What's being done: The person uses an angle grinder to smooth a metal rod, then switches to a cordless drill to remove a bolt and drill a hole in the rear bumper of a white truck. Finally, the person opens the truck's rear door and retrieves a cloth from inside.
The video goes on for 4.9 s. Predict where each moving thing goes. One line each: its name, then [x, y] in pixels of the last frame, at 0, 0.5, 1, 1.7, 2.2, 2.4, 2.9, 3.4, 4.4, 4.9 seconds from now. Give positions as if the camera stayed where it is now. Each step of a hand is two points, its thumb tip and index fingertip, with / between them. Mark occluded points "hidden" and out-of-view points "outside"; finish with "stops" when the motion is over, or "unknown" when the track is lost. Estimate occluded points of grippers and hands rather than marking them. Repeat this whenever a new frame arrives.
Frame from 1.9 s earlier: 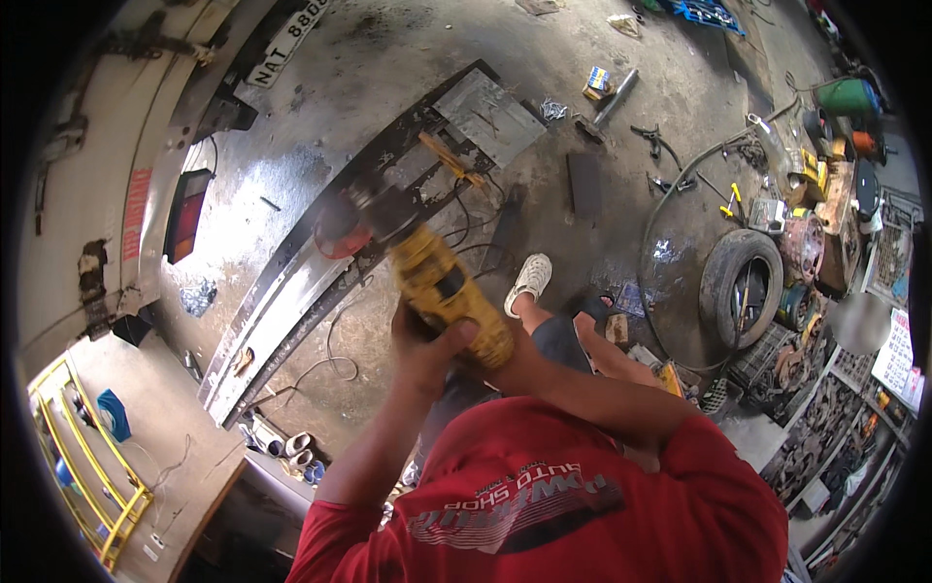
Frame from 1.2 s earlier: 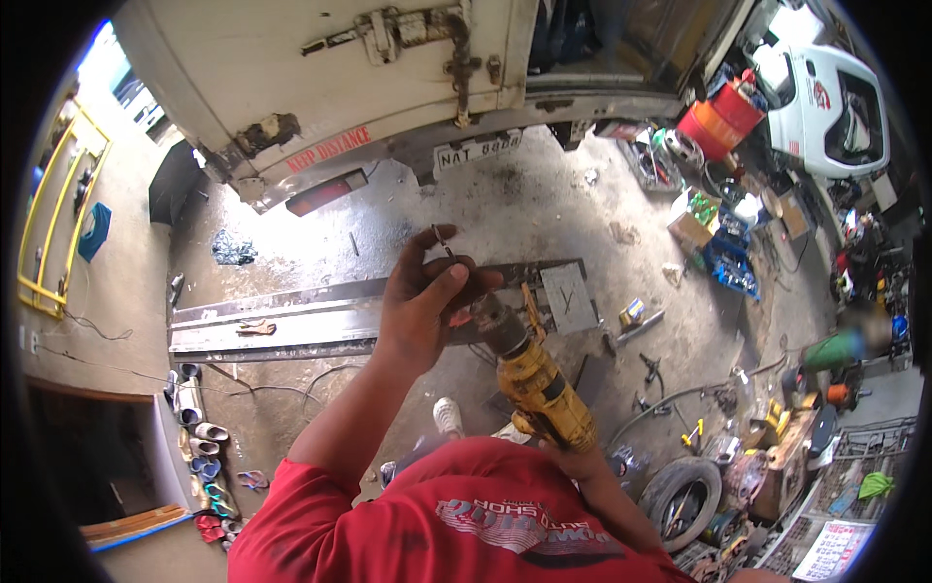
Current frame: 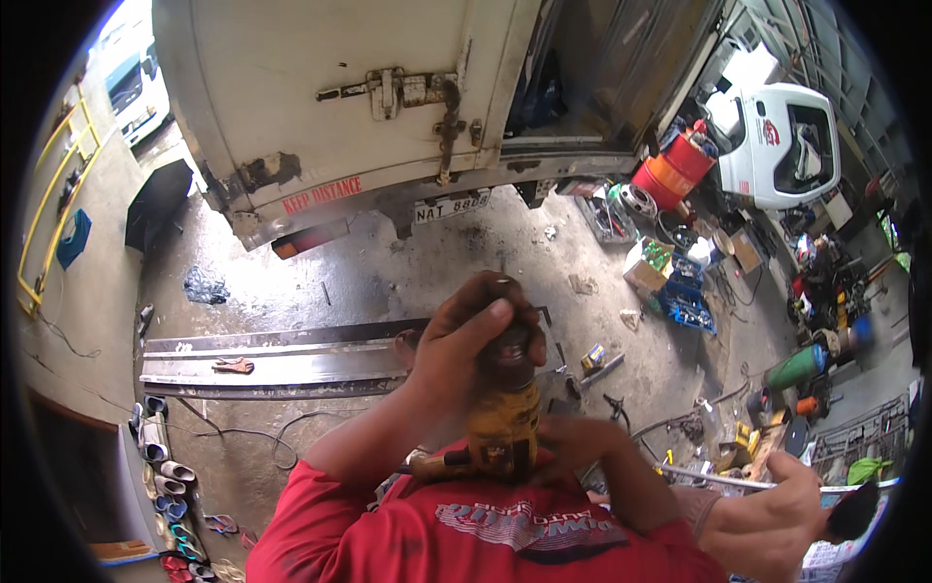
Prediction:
yellow electric drill: [504, 408] [531, 410] [535, 419] [552, 422] [562, 422] [562, 424] [565, 432] [565, 435] [568, 425] [578, 421]
thin metal drill bit: [504, 273] [568, 294] [566, 304] [602, 315] [616, 317] [617, 321] [618, 325] [616, 323] [620, 324] [613, 315]
left hand: [494, 302]/[515, 298] [551, 333]/[579, 328] [576, 376]/[584, 333] [581, 392]/[593, 342] [588, 394]/[600, 360] [590, 396]/[601, 359] [595, 406]/[607, 365] [599, 412]/[602, 369] [597, 342]/[610, 339] [603, 338]/[612, 331]
right hand: [532, 485]/[495, 436] [571, 308]/[557, 306] [570, 323]/[559, 311] [599, 340]/[593, 332] [614, 336]/[605, 332] [616, 341]/[606, 336] [614, 353]/[608, 338] [616, 358]/[607, 343] [618, 346]/[611, 334] [616, 351]/[620, 311]

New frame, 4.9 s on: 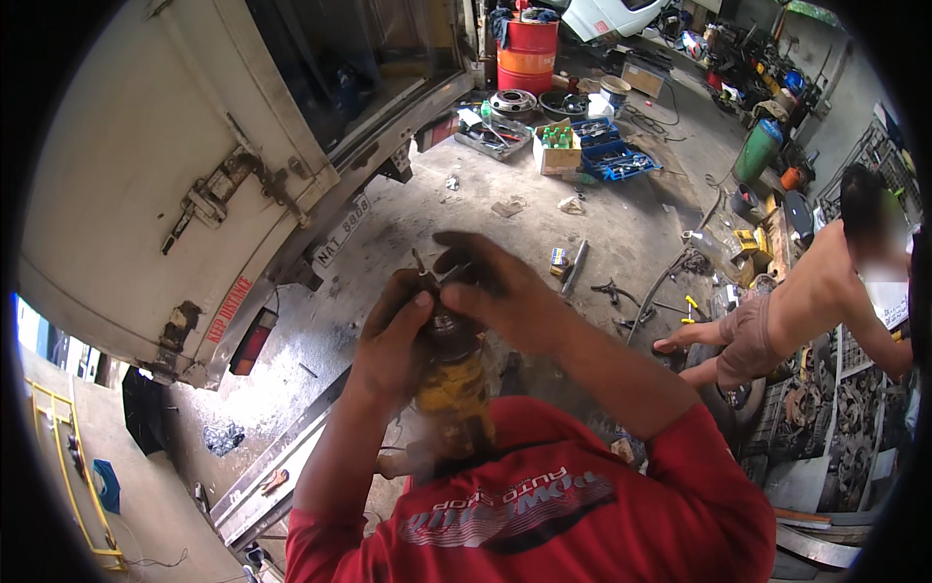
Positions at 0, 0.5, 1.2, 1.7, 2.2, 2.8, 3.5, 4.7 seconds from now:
yellow electric drill: [453, 386] [459, 386] [436, 388] [393, 390] [421, 336] [389, 383] [375, 446] [375, 398]
thin metal drill bit: [421, 265] [434, 256] [363, 281] [330, 293] [341, 268] [316, 317] [309, 399] [315, 327]
chuck key with yellow strap: hidden hidden [474, 328] [474, 328] [474, 328] [474, 328] [452, 318] [484, 357]
left hand: [420, 296]/[436, 278] [432, 290]/[446, 279] [389, 294]/[408, 287] [334, 315]/[347, 312] [344, 288]/[359, 285] [322, 333]/[334, 332] [315, 410]/[323, 410] [321, 345]/[331, 345]
right hand: [441, 299]/[437, 251] [454, 313]/[437, 287] [479, 274]/[467, 256] [527, 380]/[533, 371] [489, 361]/[484, 353] [523, 381]/[528, 377] [463, 338]/[461, 330] [488, 362]/[480, 356]

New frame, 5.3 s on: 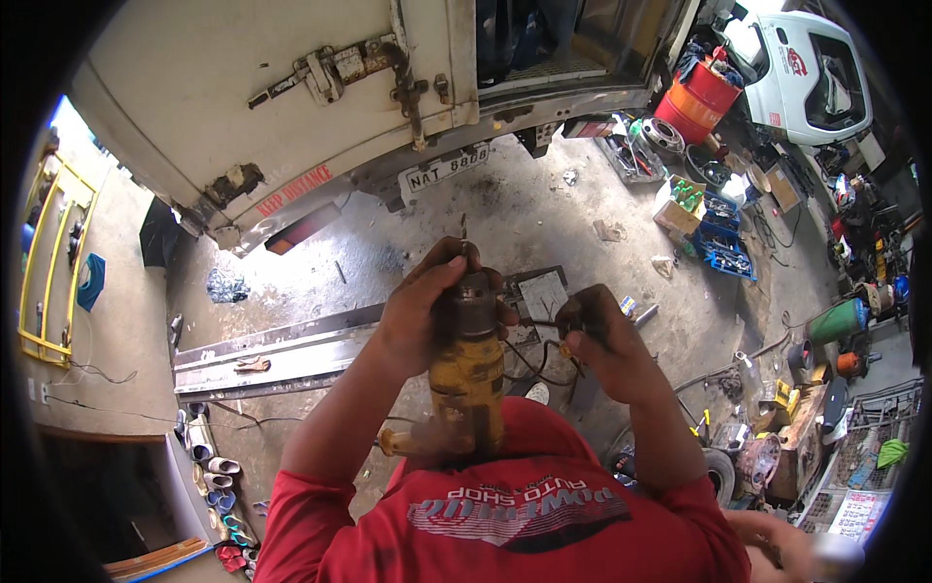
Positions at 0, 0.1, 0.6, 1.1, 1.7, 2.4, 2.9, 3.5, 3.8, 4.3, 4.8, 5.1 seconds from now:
yellow electric drill: [467, 373] [475, 370] [510, 354] [527, 354] [535, 364] [534, 364] [538, 368] [544, 361] [543, 364] [550, 365] [553, 370] [558, 367]
thin metal drill bit: [465, 229] [472, 222] [520, 200] [540, 204] [552, 211] [541, 217] [561, 228] [586, 221] [585, 224] [599, 230] [589, 240] [591, 239]
chuck key with yellow strap: [555, 326] [563, 310] [563, 258] [592, 243] [598, 251] [590, 285] [595, 295] [629, 289] [617, 282] [624, 279] [649, 288] [634, 292]
left hand: [455, 259]/[471, 263] [465, 251]/[481, 255] [526, 229]/[530, 229] [546, 227]/[551, 228] [561, 234]/[562, 237] [541, 267]/[551, 244] [566, 311]/[562, 235] [574, 303]/[579, 260] [577, 306]/[574, 262] [570, 299]/[585, 268] [580, 312]/[587, 272] [588, 316]/[589, 269]
right hand: [569, 332]/[567, 311] [570, 319]/[567, 296] [584, 304]/[576, 272] [598, 285]/[581, 239] [606, 292]/[596, 265] [593, 281]/[590, 276] [606, 262]/[587, 257] [634, 284]/[630, 263] [616, 287]/[621, 266] [612, 295]/[629, 273] [622, 301]/[625, 295] [609, 304]/[625, 294]

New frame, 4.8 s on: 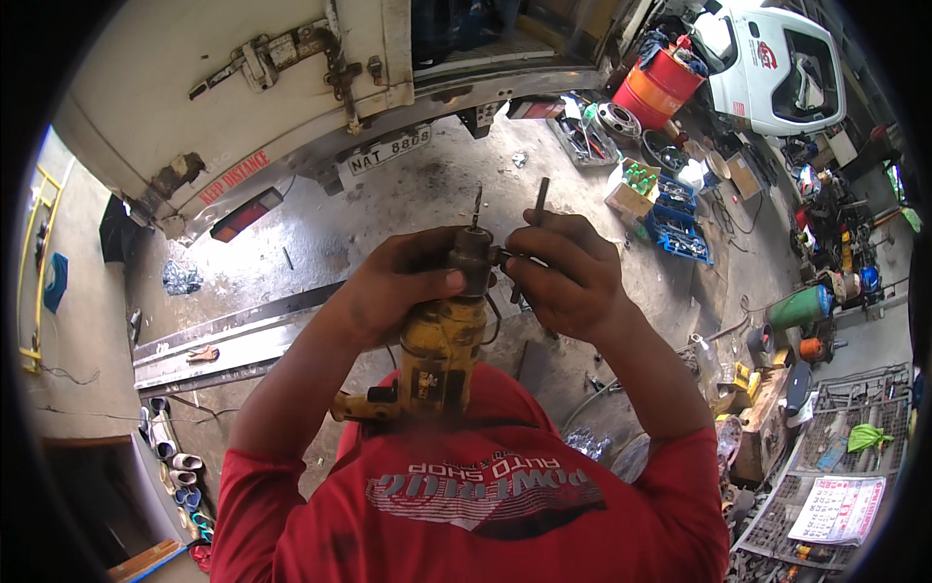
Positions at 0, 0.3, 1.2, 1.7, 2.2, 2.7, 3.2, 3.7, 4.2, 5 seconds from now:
yellow electric drill: [441, 344] [444, 341] [450, 336] [448, 340] [450, 337] [455, 331] [459, 334] [460, 338] [466, 329] [464, 323]
thin metal drill bit: [478, 207] [478, 206] [487, 203] [488, 204] [492, 201] [505, 197] [517, 204] [517, 189] [524, 168] [512, 163]
chuck key with yellow strap: [521, 251] [502, 256] [526, 248] [509, 252] [525, 248] [538, 245] [561, 254] [542, 247] [541, 232] [540, 249]
left hand: [463, 282]/[481, 242] [469, 286]/[483, 239] [472, 275]/[489, 237] [481, 281]/[491, 238] [472, 270]/[492, 235] [485, 267]/[496, 233] [503, 280]/[508, 238] [491, 225]/[526, 215] [506, 193]/[526, 204] [503, 187]/[511, 199]
right hand: [518, 271]/[515, 263] [501, 274]/[519, 264] [526, 277]/[529, 277] [511, 270]/[523, 253] [528, 264]/[535, 252] [540, 270]/[545, 270] [534, 230]/[541, 227] [508, 206]/[497, 205] [515, 182]/[512, 166] [549, 293]/[540, 278]

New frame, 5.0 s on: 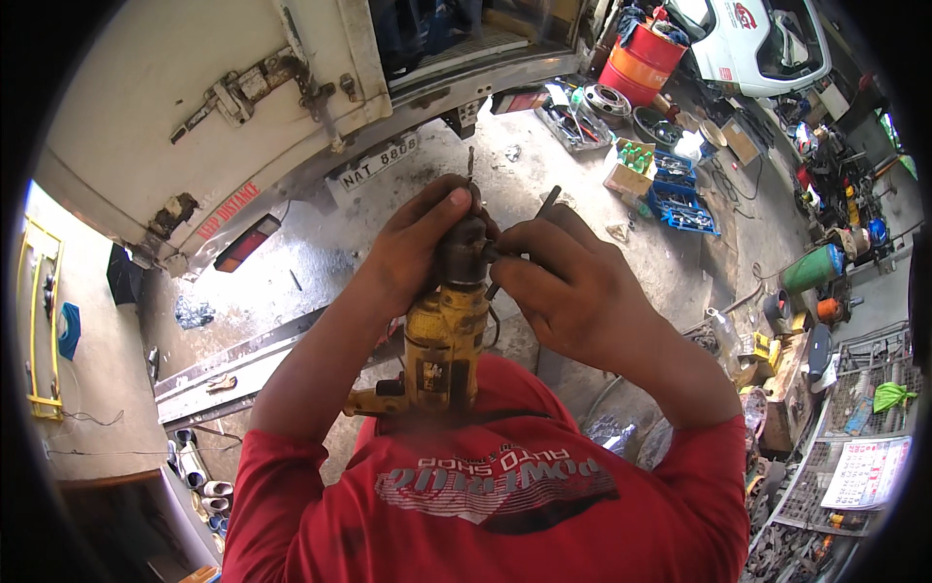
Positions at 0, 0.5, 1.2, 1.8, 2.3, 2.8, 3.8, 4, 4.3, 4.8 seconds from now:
chuck key with yellow strap: [507, 249] [492, 220] [499, 242] [505, 230] [503, 270] [500, 244] [501, 224] [506, 256] [513, 233] [506, 224]
left hand: [464, 191]/[477, 201] [478, 194]/[491, 197] [459, 196]/[469, 203] [481, 199]/[487, 203] [474, 205]/[481, 216] [478, 206]/[485, 215] [481, 202]/[487, 211] [481, 202]/[485, 210] [465, 197]/[471, 204] [480, 198]/[485, 205]
right hand: [523, 293]/[508, 280] [523, 288]/[509, 279] [521, 255]/[507, 241] [534, 285]/[524, 278] [510, 276]/[514, 266] [527, 283]/[512, 279] [519, 281]/[507, 273] [497, 248]/[511, 247] [525, 247]/[526, 236] [520, 274]/[514, 272]

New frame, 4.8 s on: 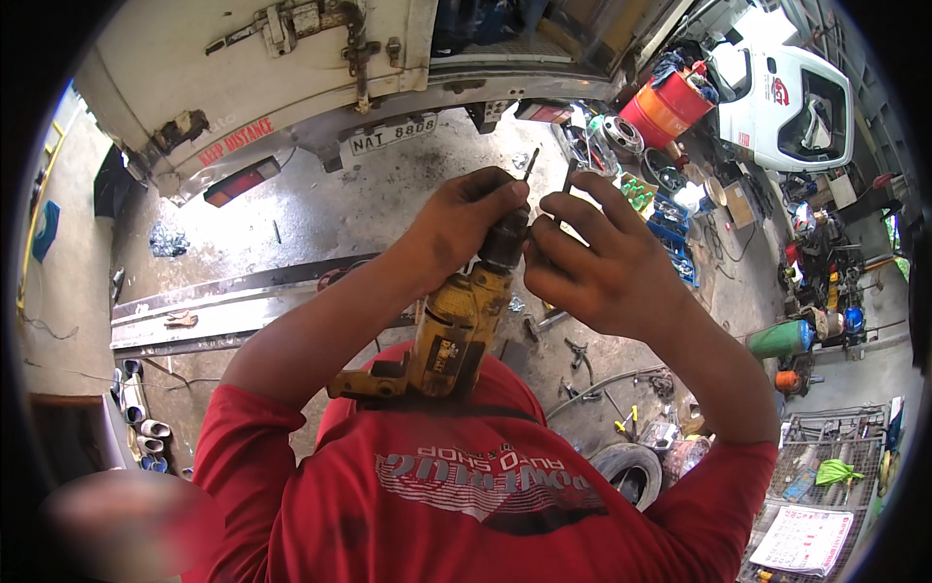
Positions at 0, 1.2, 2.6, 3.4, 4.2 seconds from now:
yellow electric drill: [460, 318] [463, 333] [481, 329] [480, 326] [479, 342]
thin metal drill bit: [530, 165] [506, 193] [513, 176] [510, 167] [516, 182]
left hand: [524, 188]/[522, 197] [505, 202]/[501, 215] [505, 195]/[502, 215] [502, 183]/[506, 208] [510, 196]/[506, 223]
right hand: [550, 269]/[547, 265] [502, 284]/[467, 242] [509, 288]/[472, 260] [503, 285]/[467, 236] [494, 298]/[454, 260]

